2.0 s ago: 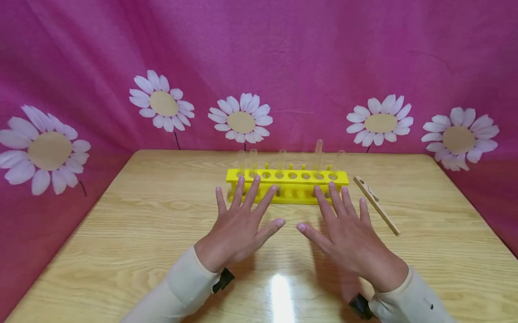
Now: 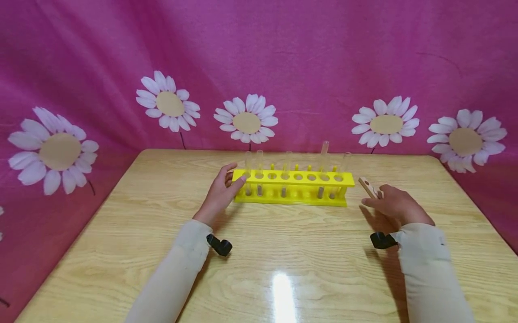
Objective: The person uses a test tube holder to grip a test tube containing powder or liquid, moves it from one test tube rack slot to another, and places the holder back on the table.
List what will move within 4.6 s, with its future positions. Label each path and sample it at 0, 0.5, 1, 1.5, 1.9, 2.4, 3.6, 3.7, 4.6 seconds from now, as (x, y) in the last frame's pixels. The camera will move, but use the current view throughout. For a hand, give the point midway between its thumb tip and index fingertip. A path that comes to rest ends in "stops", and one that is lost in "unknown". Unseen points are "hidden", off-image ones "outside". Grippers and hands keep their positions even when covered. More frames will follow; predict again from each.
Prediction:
wooden test tube holder: (374, 195) (375, 194) (373, 193) (373, 193) (378, 188) (390, 165) (314, 156) (316, 156) (305, 164)
right hand: (369, 197) (371, 203) (372, 203) (375, 202) (379, 198) (389, 170) (322, 164) (322, 165) (311, 173)

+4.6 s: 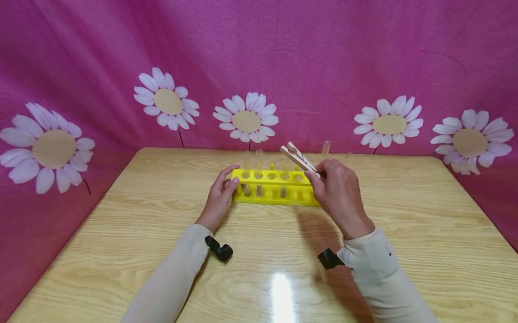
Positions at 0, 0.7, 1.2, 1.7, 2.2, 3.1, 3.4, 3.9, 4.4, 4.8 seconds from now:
wooden test tube holder: (307, 165) (302, 172) (302, 178) (302, 178) (302, 175) (317, 161) (322, 159) (328, 160) (321, 165) (315, 174)
glass test tube with dark powder: (287, 171) (287, 171) (287, 172) (286, 173) (287, 171) (298, 154) (303, 152) (309, 153) (304, 159) (299, 171)
right hand: (312, 173) (308, 179) (307, 183) (307, 184) (308, 182) (320, 171) (326, 169) (331, 170) (326, 175) (320, 182)

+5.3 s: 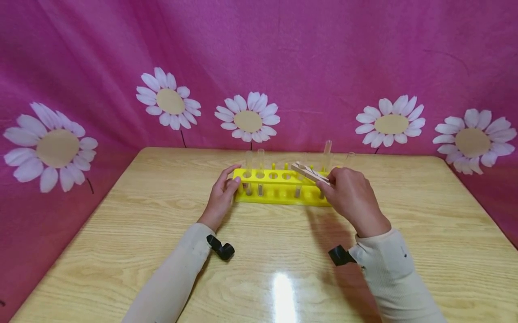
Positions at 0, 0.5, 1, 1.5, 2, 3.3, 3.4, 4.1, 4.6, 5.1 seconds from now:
wooden test tube holder: (316, 177) (315, 177) (317, 170) (318, 164) (322, 161) (377, 164) (381, 165) (380, 184) (372, 204) (371, 208)
right hand: (322, 185) (322, 184) (322, 178) (324, 174) (327, 171) (379, 166) (383, 167) (380, 189) (373, 212) (374, 215)

